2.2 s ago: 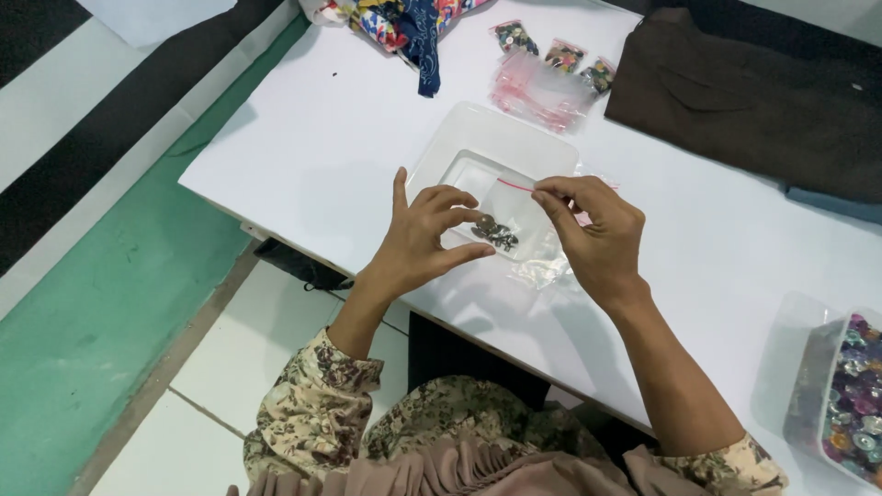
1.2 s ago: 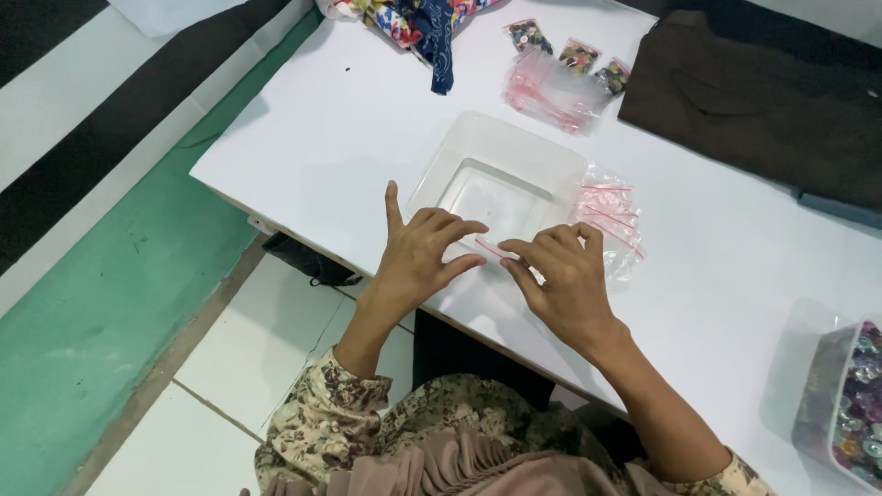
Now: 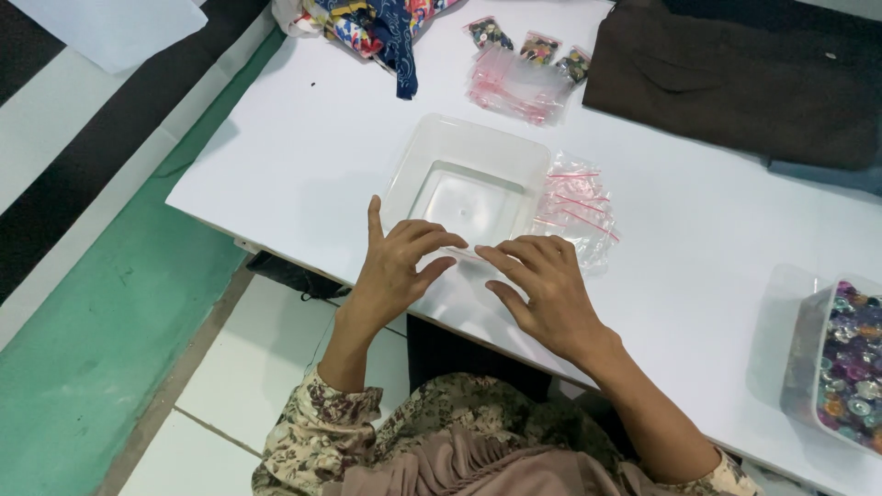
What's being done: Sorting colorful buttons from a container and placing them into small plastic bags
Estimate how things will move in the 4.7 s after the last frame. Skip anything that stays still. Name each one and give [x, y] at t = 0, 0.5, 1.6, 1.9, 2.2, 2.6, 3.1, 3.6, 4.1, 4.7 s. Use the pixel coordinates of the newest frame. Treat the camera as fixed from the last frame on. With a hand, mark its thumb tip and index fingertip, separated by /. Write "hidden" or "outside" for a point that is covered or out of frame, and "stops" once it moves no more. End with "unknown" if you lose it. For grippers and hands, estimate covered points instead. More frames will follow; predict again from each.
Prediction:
pink button: hidden hidden hidden hidden hidden [771, 275] [710, 274] [683, 270] stops
left hand: [456, 259]/[462, 242] [518, 274]/[531, 246] [848, 361]/[858, 347] outside [877, 323]/outside [799, 280]/[801, 269] [737, 280]/[731, 269] [699, 275]/[706, 263] [716, 277]/[728, 269] [767, 326]/[785, 325]
right hand: [490, 280]/[479, 250] [563, 295]/[562, 265] outside outside [863, 354]/[878, 337] [861, 352]/[868, 348] [862, 353]/[874, 354] [730, 278]/[734, 273] [736, 283]/[741, 270] [837, 417]/[843, 405]

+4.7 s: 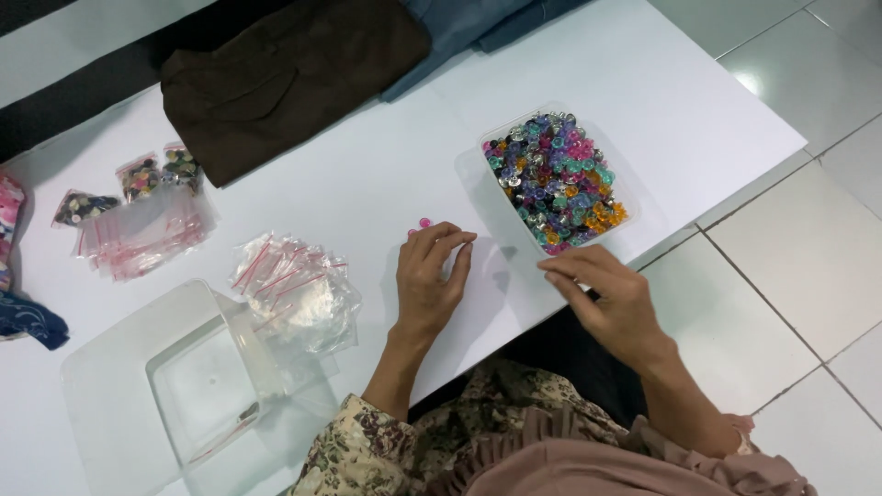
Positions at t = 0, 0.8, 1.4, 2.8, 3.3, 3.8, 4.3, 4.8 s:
left hand: [467, 244]/[472, 235] [572, 150]/[567, 137] [562, 182]/[558, 170] [419, 252]/[408, 253] [425, 250]/[413, 249] [425, 249]/[411, 247] [503, 215]/[499, 210] [563, 186]/[550, 174]
right hand: [546, 271]/[539, 261] [588, 150]/[584, 137] [586, 170]/[579, 157] [434, 239]/[428, 231] [434, 239]/[428, 233] [441, 238]/[433, 228] [549, 234]/[543, 220] [577, 177]/[581, 170]

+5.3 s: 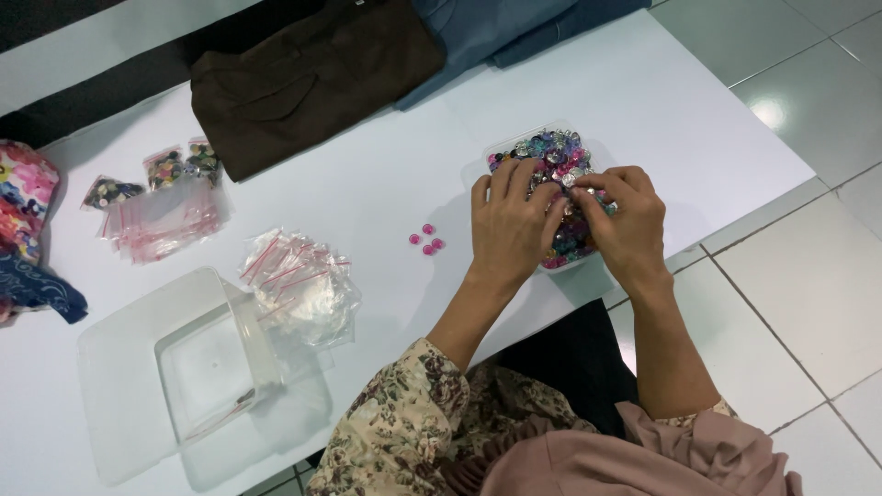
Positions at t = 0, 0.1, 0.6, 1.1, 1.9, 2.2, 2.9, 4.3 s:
left hand: [563, 196]/[550, 187] [546, 207]/[534, 197] [433, 277]/[421, 276] [436, 274]/[428, 271] [435, 273]/[428, 271] [502, 245]/[497, 239] [555, 220]/[547, 207] [437, 292]/[428, 285]
right hand: [577, 190]/[578, 181] [570, 194]/[573, 183] [451, 268]/[449, 259] [444, 265]/[442, 260] [467, 290]/[460, 285] [565, 249]/[562, 239] [578, 230]/[582, 218] [452, 281]/[448, 275]

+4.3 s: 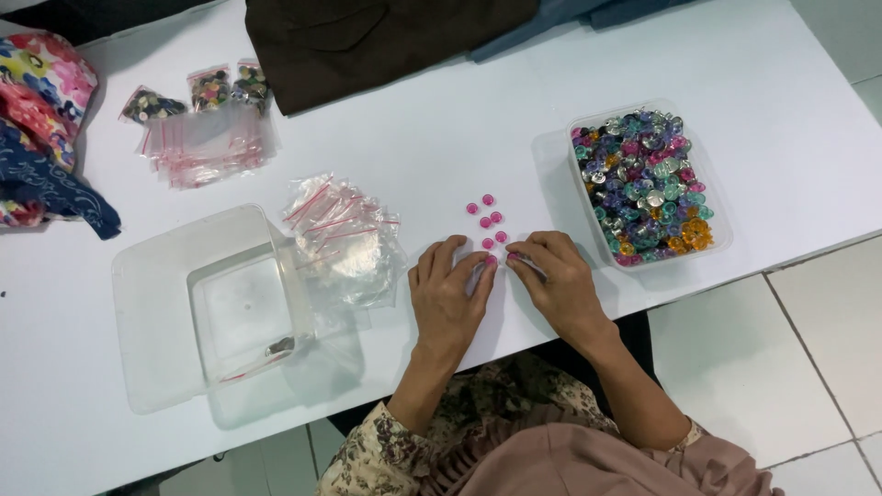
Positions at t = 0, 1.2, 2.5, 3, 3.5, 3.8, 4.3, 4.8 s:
pink button: hidden hidden [494, 171] [470, 191] stops
pink button: hidden hidden [518, 177] [480, 188] stops
left hand: [493, 265]/[484, 257] [673, 162]/[673, 161] [493, 179]/[489, 167] [466, 199]/[465, 185] [460, 201]/[459, 194] [472, 212]/[461, 205] [463, 203]/[465, 191] [454, 199]/[460, 185]
right hand: [512, 256]/[509, 250] [699, 145]/[699, 135] [517, 178]/[515, 166] [482, 187]/[479, 182] [496, 184]/[489, 176] [494, 196]/[489, 185] [496, 193]/[490, 186] [488, 187]/[487, 180]

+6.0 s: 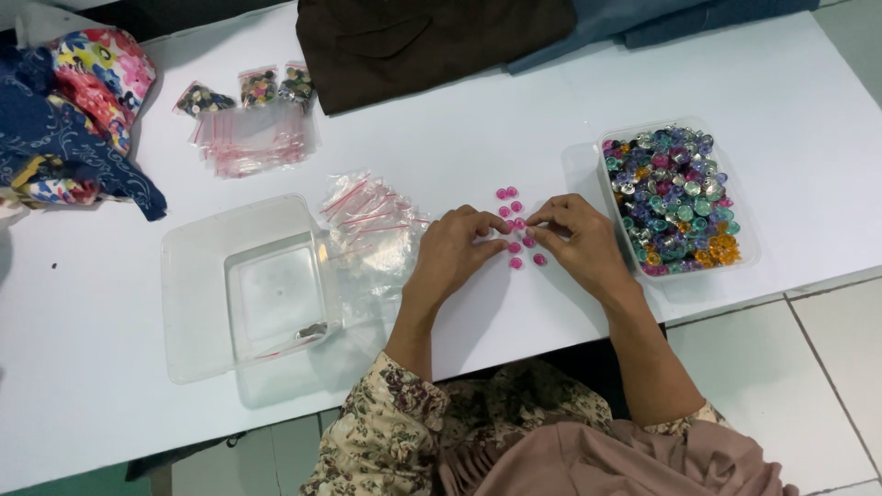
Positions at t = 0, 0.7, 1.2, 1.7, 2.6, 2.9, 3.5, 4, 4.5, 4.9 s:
clear zip bag with red seal: hidden hidden hidden hidden [373, 297] [364, 296] [411, 324] [484, 150] [487, 172] [490, 179]
left hand: [502, 246]/[504, 233] [509, 259]/[506, 245] [513, 270]/[510, 256] [511, 271]/[506, 254] [388, 373]/[379, 370] [393, 382]/[387, 381] [398, 305]/[427, 288] [494, 150]/[488, 154] [488, 174]/[479, 172] [493, 181]/[488, 169]
right hand: [532, 229]/[529, 219] [530, 245]/[531, 232] [538, 258]/[537, 247] [527, 255]/[530, 242] [394, 316]/[378, 297] [384, 309]/[371, 312] [452, 360]/[442, 355] [521, 156]/[513, 140] [500, 182]/[499, 166] [490, 194]/[495, 190]

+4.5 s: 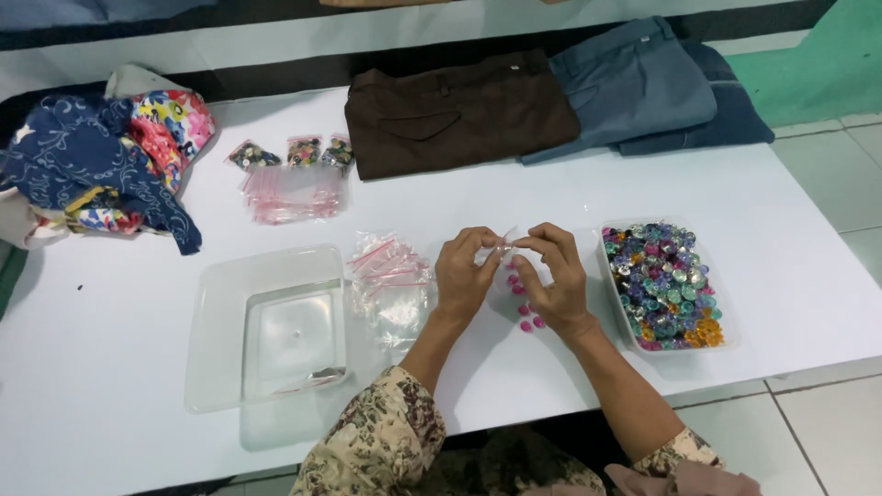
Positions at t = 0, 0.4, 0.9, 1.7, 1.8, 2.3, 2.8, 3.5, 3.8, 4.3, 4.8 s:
pink button: hidden hidden hidden [519, 262] [519, 261] [523, 253] [526, 245] [530, 245] [523, 248] [513, 254] hidden
left hand: [505, 247]/[497, 245] [507, 253]/[505, 243] [525, 276]/[525, 232] [509, 254]/[494, 215] [508, 255]/[494, 217] [512, 257]/[498, 219] [513, 259]/[503, 221] stops
right hand: [517, 255]/[518, 241] [507, 264]/[512, 261] [525, 271]/[524, 274] [523, 259]/[519, 250] [519, 261]/[517, 255] [515, 264]/[513, 262] [527, 247]/[529, 239] [534, 246]/[535, 235] [534, 248]/[535, 235] [524, 251]/[525, 238] [525, 271]/[527, 261]

